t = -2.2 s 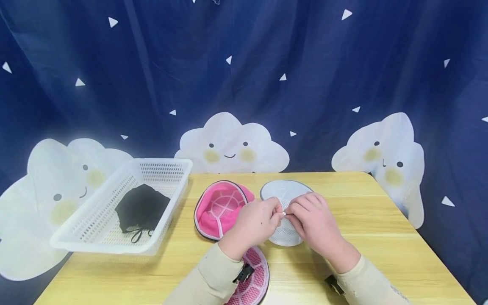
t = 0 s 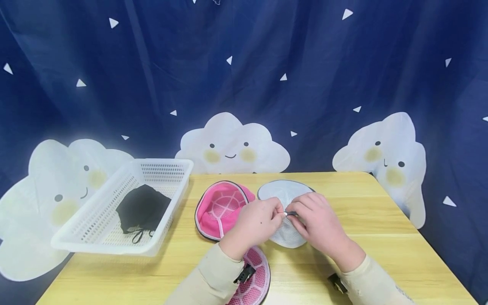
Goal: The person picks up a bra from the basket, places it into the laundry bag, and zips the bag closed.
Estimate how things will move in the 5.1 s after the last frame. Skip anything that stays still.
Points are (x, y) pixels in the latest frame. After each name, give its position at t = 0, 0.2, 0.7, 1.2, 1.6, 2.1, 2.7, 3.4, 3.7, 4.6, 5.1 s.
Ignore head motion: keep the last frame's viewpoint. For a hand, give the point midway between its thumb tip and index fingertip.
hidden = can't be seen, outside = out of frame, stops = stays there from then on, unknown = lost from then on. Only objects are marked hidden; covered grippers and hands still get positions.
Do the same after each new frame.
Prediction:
left hand: (279, 217) (280, 218) (279, 218) (274, 213) (270, 210) (275, 213) (281, 217) (282, 218) (280, 217) (270, 209) (273, 211)

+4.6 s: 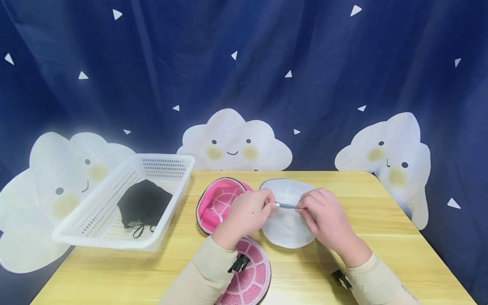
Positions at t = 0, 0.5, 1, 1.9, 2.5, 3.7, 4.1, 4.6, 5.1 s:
left hand: (273, 207) (276, 209) (281, 214) (284, 216) (279, 211) (279, 212) (283, 215) stops

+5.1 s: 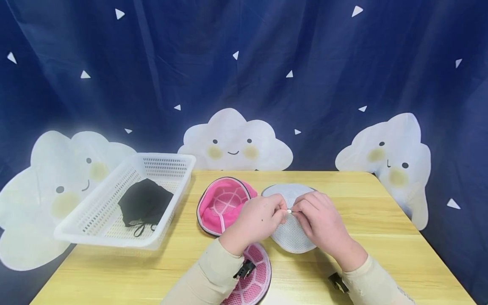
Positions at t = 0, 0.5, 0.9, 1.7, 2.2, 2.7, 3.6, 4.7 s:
left hand: (284, 215) (283, 213) (276, 208) (280, 212) (284, 215) (285, 215) (278, 209) (281, 211)

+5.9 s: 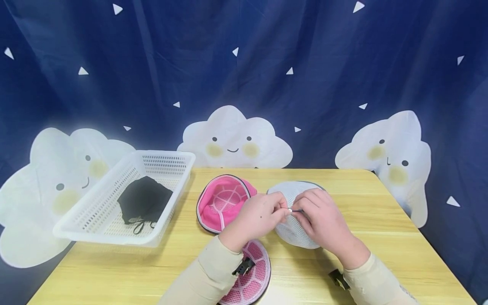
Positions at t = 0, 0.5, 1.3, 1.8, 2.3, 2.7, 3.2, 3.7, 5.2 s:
left hand: (286, 214) (282, 210) (278, 207) (282, 210) (286, 214) (285, 212) (280, 208) (282, 208) (285, 212)

